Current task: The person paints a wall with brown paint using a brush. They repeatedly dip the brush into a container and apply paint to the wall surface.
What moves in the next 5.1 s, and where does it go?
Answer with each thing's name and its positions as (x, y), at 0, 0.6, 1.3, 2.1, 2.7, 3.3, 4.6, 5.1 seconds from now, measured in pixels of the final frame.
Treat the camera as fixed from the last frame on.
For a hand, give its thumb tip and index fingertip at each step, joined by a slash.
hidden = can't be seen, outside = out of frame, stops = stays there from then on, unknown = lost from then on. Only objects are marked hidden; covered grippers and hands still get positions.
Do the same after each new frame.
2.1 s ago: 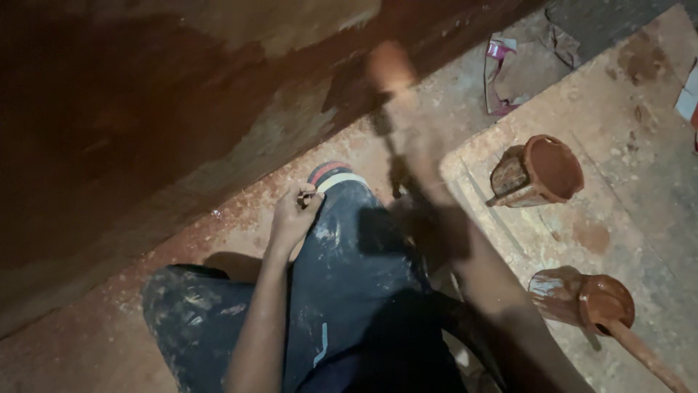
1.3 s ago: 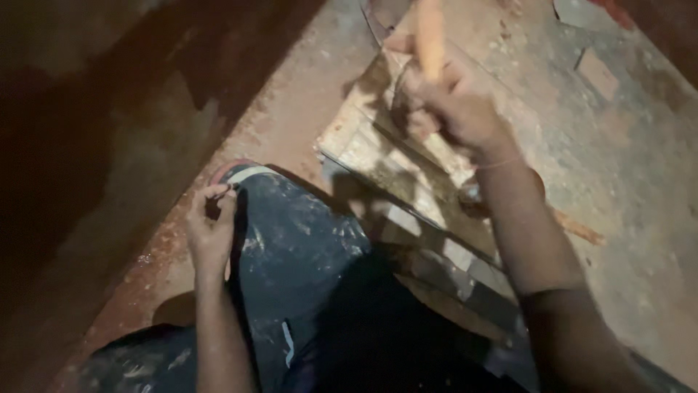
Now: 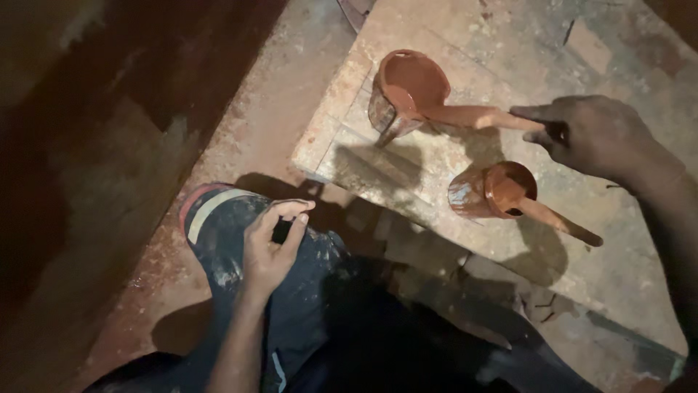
wide paintbrush with light wooden handle: (480, 116) (499, 80) (277, 131) outside outside (108, 150) (148, 136) (165, 129)
left hand: (303, 215)/(304, 206) (306, 221)/(303, 208) (271, 229)/(265, 216) (56, 335)/(55, 321) (9, 334)/(33, 330) outside (10, 350)/(27, 341) (17, 347)/(34, 338)
right hand: (532, 141)/(517, 113) (533, 78)/(525, 78) (314, 230)/(329, 176) (6, 365)/outside (3, 313)/outside (94, 192)/(107, 161) (143, 154)/(151, 135) (157, 149)/(160, 129)

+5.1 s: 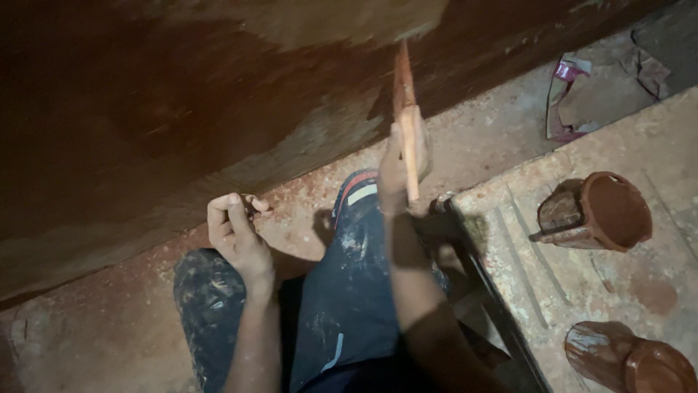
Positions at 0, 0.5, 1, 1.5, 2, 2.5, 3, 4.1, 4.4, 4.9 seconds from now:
wide paintbrush with light wooden handle: (408, 115) (400, 116) (373, 127) (426, 107) (370, 117) (440, 104) (412, 101) (462, 93) stops
left hand: (232, 199)/(243, 200) (257, 193)/(265, 195) (302, 190)/(303, 189) (305, 197)/(307, 196) (311, 198)/(312, 196) (304, 199)/(306, 198) (303, 199)/(305, 197) (293, 198)/(294, 196) (291, 201)/(293, 200) (279, 210)/(283, 207)
right hand: (391, 125)/(403, 113) (393, 126)/(400, 115) (379, 142)/(378, 127) (416, 116)/(431, 97) (362, 129)/(370, 107) (433, 109)/(432, 104) (404, 111)/(412, 93) (452, 103)/(458, 97) (451, 107)/(459, 94) (448, 101)/(459, 86)

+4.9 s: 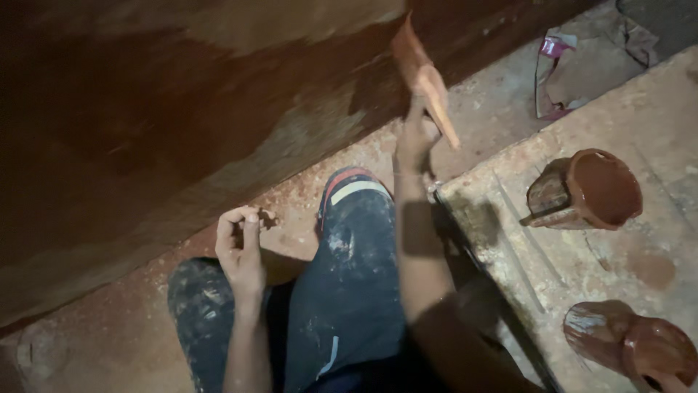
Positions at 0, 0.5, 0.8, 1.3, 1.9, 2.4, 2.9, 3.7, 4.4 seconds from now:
wide paintbrush with light wooden handle: (426, 79) (291, 139) (429, 101) (388, 103) (427, 95) (364, 108) (445, 100) (384, 102) (346, 106)
left hand: (252, 215)/(255, 212) (273, 209)/(277, 209) (272, 211)/(275, 211) (263, 212)/(268, 211) (258, 214)/(262, 214) (262, 212)/(265, 212) (260, 215)/(263, 215) (217, 227)/(225, 228) (209, 238)/(217, 238)
right hand: (412, 89)/(423, 71) (303, 142)/(302, 126) (421, 112)/(428, 103) (394, 111)/(394, 102) (425, 107)/(422, 98) (372, 112)/(369, 111) (436, 106)/(432, 97) (401, 109)/(386, 100) (350, 129)/(341, 121)

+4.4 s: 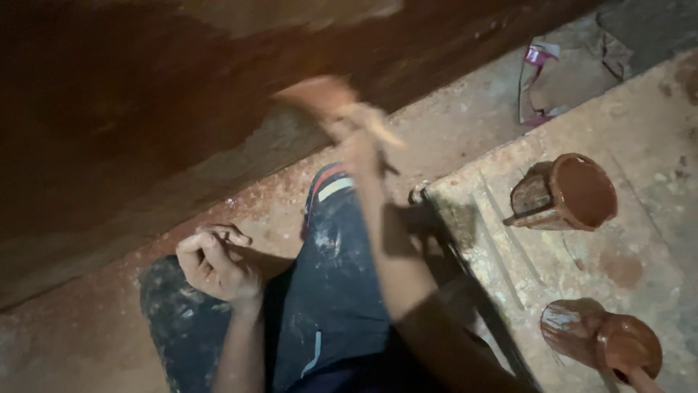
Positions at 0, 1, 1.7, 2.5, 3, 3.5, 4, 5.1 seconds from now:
wide paintbrush with light wooden handle: (344, 107) (425, 97) (353, 113) (433, 83) (423, 68) (423, 72) (342, 84) (194, 145)
left hand: (204, 238)/(213, 238) (202, 238)/(209, 240) (207, 238)/(213, 241) (182, 245)/(198, 241) (181, 244)/(195, 240) (186, 240)/(197, 240) (175, 241)/(192, 239) (152, 241)/(182, 232)
right hand: (346, 130)/(338, 122) (428, 110)/(420, 97) (360, 129)/(354, 121) (403, 88)/(410, 86) (420, 86)/(431, 80) (416, 85)/(428, 81) (379, 91)/(389, 85) (237, 152)/(239, 141)

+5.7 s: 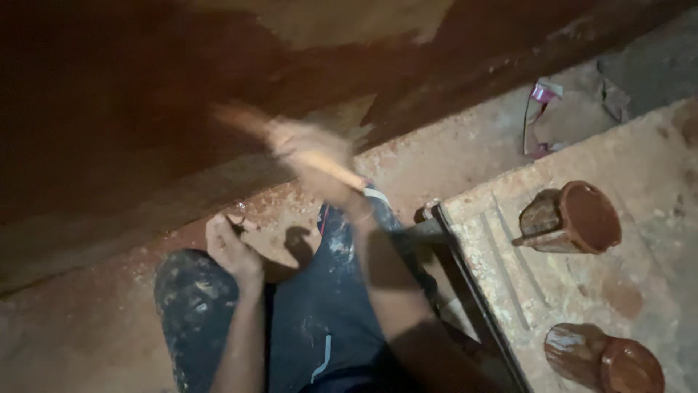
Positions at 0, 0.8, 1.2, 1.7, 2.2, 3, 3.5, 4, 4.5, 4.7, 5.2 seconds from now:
wide paintbrush with light wooden handle: (286, 142) (359, 118) (411, 103) (389, 104) (649, 207) (611, 233) outside (646, 232) (687, 232) (640, 234) (675, 223)
left hand: (217, 220)/(235, 221) (250, 219)/(263, 224) (260, 214)/(273, 219) (350, 223)/(357, 231) (476, 264)/(474, 261) (494, 294)/(499, 282) (464, 271)/(465, 265) (457, 263)/(455, 255) (459, 265)/(455, 257) (458, 266)/(454, 259) (466, 262)/(462, 254)
right hand: (319, 145)/(321, 135) (365, 132)/(368, 124) (387, 122)/(393, 116) (384, 128)/(379, 116) (643, 205)/(633, 193) (597, 235)/(597, 227) (694, 254)/outside (655, 228)/(658, 222) (684, 228)/(692, 227) (643, 244)/(648, 241) (680, 231)/(690, 225)

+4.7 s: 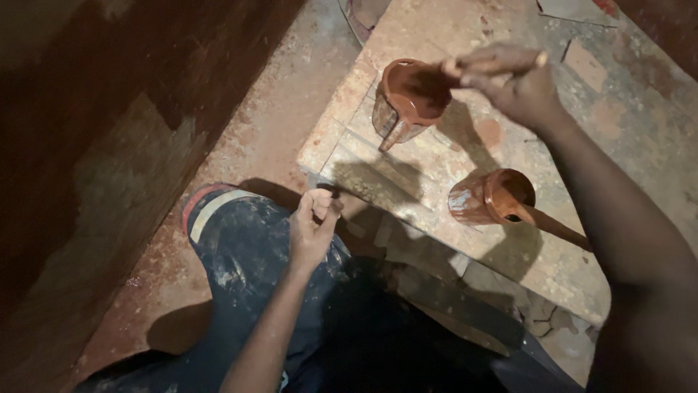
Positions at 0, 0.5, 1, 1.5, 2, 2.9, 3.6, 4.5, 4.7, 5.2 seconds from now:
wide paintbrush with light wooden handle: (460, 71) (474, 45) (246, 16) (189, 114) (198, 110) (209, 78) (223, 51) (211, 63) (208, 70) (231, 51)
left hand: (339, 203)/(333, 198) (343, 195)/(337, 190) (296, 199)/(307, 198) (203, 123)/(216, 129) (221, 121)/(227, 125) (210, 174)/(215, 172) (263, 178)/(245, 168) (220, 150)/(174, 128) (222, 151)/(176, 128) (228, 152)/(185, 128)
right hand: (467, 80)/(470, 73) (480, 51)/(488, 37) (246, 12)/outside (195, 132)/(192, 116) (199, 121)/(214, 90) (201, 93)/(205, 67) (219, 66)/(215, 41) (208, 76)/(206, 46) (205, 83)/(201, 54) (224, 64)/(220, 37)

